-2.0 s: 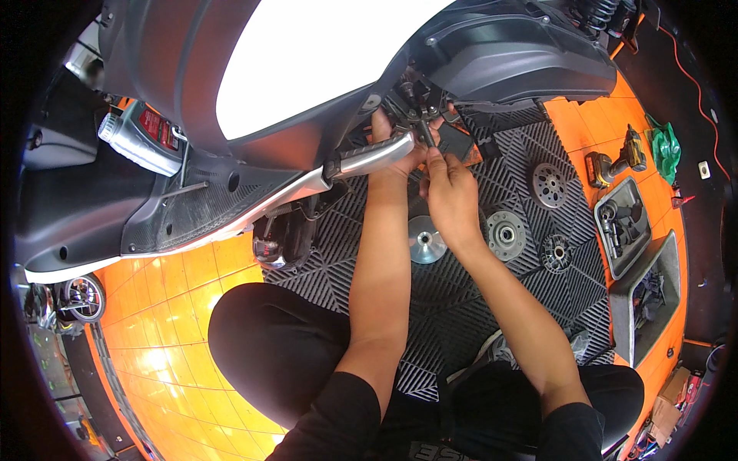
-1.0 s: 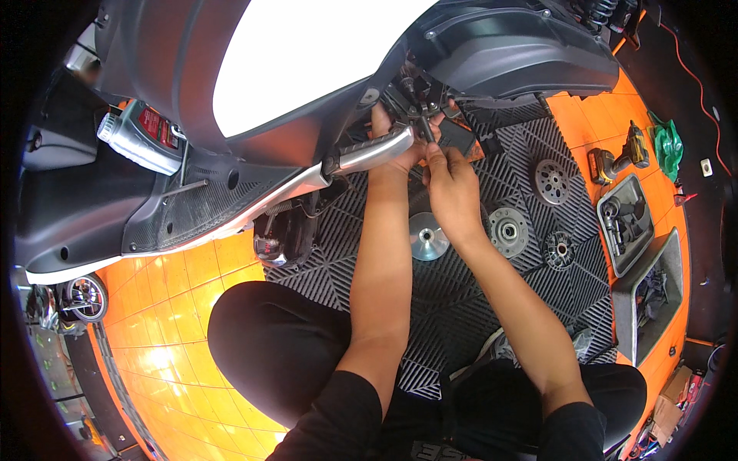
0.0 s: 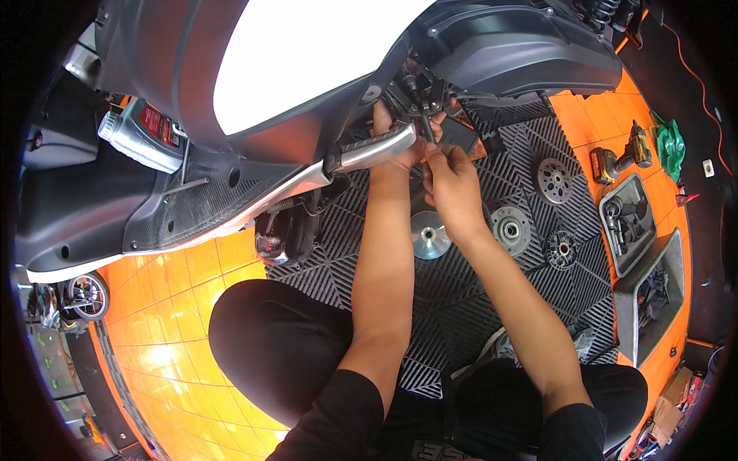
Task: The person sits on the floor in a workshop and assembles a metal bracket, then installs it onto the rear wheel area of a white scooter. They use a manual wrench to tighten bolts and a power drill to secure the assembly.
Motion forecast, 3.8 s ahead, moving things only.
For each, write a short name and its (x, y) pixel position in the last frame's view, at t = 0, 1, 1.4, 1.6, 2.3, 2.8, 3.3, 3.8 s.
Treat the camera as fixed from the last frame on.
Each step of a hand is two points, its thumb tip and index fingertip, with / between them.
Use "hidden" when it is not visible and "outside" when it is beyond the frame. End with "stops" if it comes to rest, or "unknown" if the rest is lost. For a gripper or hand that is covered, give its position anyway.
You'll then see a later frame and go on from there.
left hand: (382, 83)/(428, 81) (371, 89)/(408, 77) (368, 84)/(411, 71) (373, 86)/(417, 77) (376, 88)/(435, 84) (376, 91)/(428, 83) (382, 99)/(426, 102) (370, 94)/(422, 94)
right hand: (432, 145)/(427, 154) (435, 138)/(421, 161) (432, 137)/(422, 158) (434, 134)/(426, 151) (428, 136)/(425, 151) (424, 128)/(415, 152) (451, 129)/(417, 144) (418, 153)/(426, 150)

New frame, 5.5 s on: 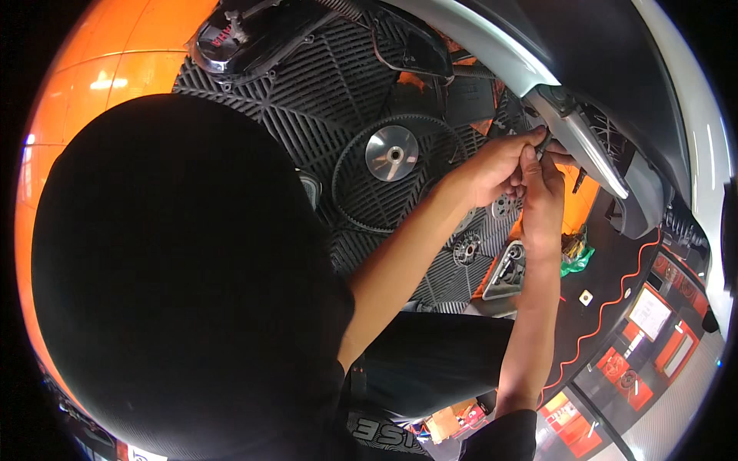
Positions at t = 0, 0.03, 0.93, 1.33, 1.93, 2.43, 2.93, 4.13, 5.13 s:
metal puller bracket with long center bolt: (543, 142) (543, 140) (542, 119) (530, 97) (531, 85) (540, 93) (536, 96) (540, 98) (535, 106)
left hand: (535, 139)/(541, 158) (533, 139)/(540, 156) (520, 126)/(536, 126) (499, 81)/(520, 108) (508, 88)/(528, 107) (518, 109)/(510, 120) (520, 109)/(521, 122) (528, 123)/(528, 116) (522, 120)/(521, 115)
right hand: (527, 147)/(519, 158) (526, 147)/(518, 158) (514, 145)/(514, 144) (503, 136)/(502, 144) (504, 125)/(490, 133) (515, 134)/(498, 146) (505, 136)/(502, 140) (516, 140)/(489, 143) (523, 176)/(516, 180)

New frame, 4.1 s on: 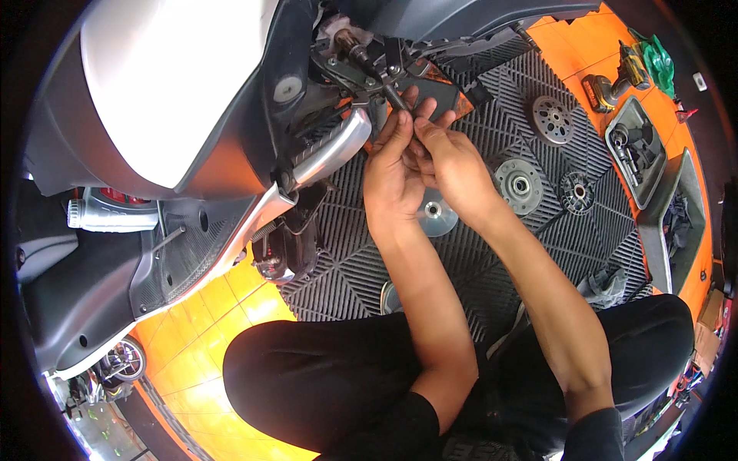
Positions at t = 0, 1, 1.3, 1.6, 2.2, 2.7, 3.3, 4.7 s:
metal puller bracket with long center bolt: (383, 81) (387, 94) (386, 85) (401, 91) (391, 93) (375, 105) (335, 101) (365, 114)
chrome deep socket: hidden hidden hidden hidden hidden hidden (705, 187) (614, 172)
left hand: (400, 110)/(412, 91) (397, 114)/(409, 97) (404, 113)/(410, 99) (389, 103)/(403, 94) (389, 109)/(410, 115) (372, 111)/(393, 112) (335, 107)/(353, 104) (363, 131)/(377, 128)
right hand: (423, 122)/(417, 151) (445, 143)/(467, 140) (433, 186)/(450, 162) (455, 173)/(470, 150) (548, 283)/(552, 248) (538, 320)/(538, 287) (640, 246)/(626, 197) (624, 168)/(627, 165)

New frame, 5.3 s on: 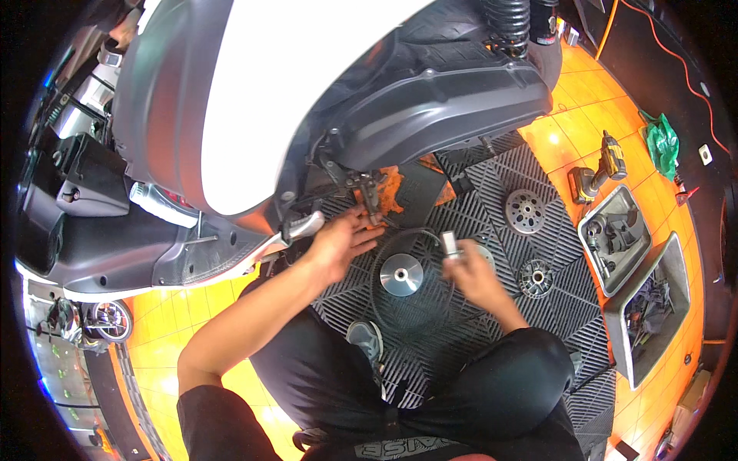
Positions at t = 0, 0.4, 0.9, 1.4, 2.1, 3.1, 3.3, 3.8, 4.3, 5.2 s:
metal puller bracket with long center bolt: (362, 188) (371, 186) (362, 188) (343, 193) (353, 200) hidden hidden hidden hidden (364, 189)
chrome deep socket: (450, 244) (402, 237) (439, 222) (596, 261) (601, 261) (601, 261) (601, 261) (601, 261) (601, 261) hidden
left hand: (362, 216)/(369, 207) (374, 218)/(385, 208) (370, 216)/(367, 205) (341, 206)/(345, 197) (346, 204)/(352, 205) (324, 189)/(332, 198) (318, 193)/(322, 199) (328, 209)/(332, 203) (338, 199)/(346, 203) (356, 217)/(371, 215)
right hand: (449, 262)/(453, 252) (398, 253)/(406, 243) (440, 234)/(441, 228) (597, 267)/(606, 263) (611, 329)/(616, 334) (642, 305)/(650, 303) (631, 309)/(643, 303) (626, 323)/(626, 314) (625, 321)/(629, 322) (463, 267)/(455, 252)

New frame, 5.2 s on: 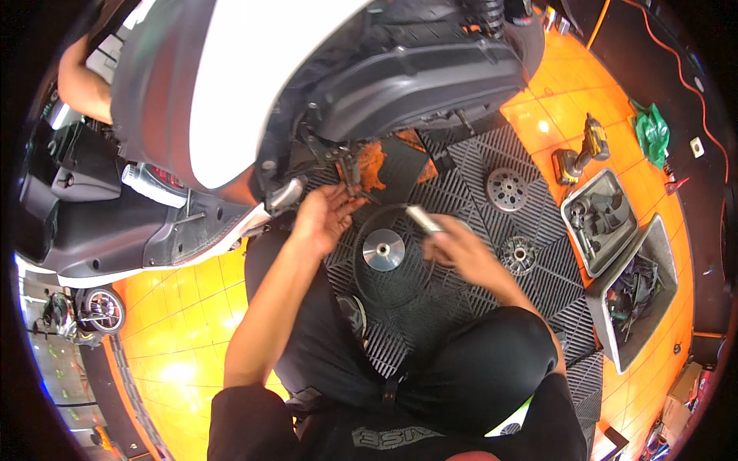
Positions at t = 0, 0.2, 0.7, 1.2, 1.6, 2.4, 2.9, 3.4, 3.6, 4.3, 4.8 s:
metal puller bracket with long center bolt: (344, 161) (347, 161) (355, 156) (350, 154) (350, 151) (344, 165) (341, 182) (351, 167) (353, 157) (351, 145) (349, 143)
yellow and black cordless impact driver: (582, 152) (582, 152) (582, 152) (582, 152) (582, 152) (582, 152) (576, 149) (577, 183) (515, 233) (407, 264) (380, 269)
chrome deep socket: (423, 219) (368, 207) (383, 202) (369, 196) (368, 186) (359, 218) (352, 225) (367, 222) (374, 214) (373, 205) (371, 208)
left hand: (336, 188)/(351, 187) (348, 184)/(361, 182) (355, 184)/(371, 179) (352, 185)/(368, 183) (356, 182)/(372, 184) (348, 185)/(364, 189) (345, 190)/(357, 196) (354, 189)/(369, 193) (362, 183)/(376, 186) (363, 175)/(378, 187) (362, 174)/(376, 186)
right hand: (440, 236)/(433, 223) (381, 220)/(376, 210) (389, 219)/(389, 209) (366, 206)/(371, 204) (368, 189)/(364, 200) (415, 186)/(400, 193) (581, 153)/(591, 150) (576, 192)/(579, 184) (517, 244)/(520, 234) (401, 282)/(401, 256) (387, 271)/(394, 234)

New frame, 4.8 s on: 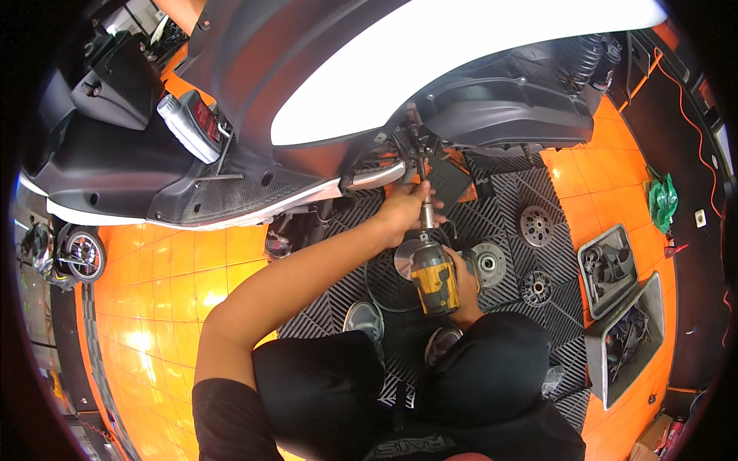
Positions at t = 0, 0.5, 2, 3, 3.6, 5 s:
yellow and black cordless impact driver: (436, 277) (436, 265) (440, 260) (437, 259) (435, 258) (453, 255)
left hand: (427, 180)/(434, 196) (431, 182)/(434, 197) (440, 186)/(443, 206) (440, 183)/(443, 201) (438, 182)/(441, 198) (441, 176)/(442, 190)

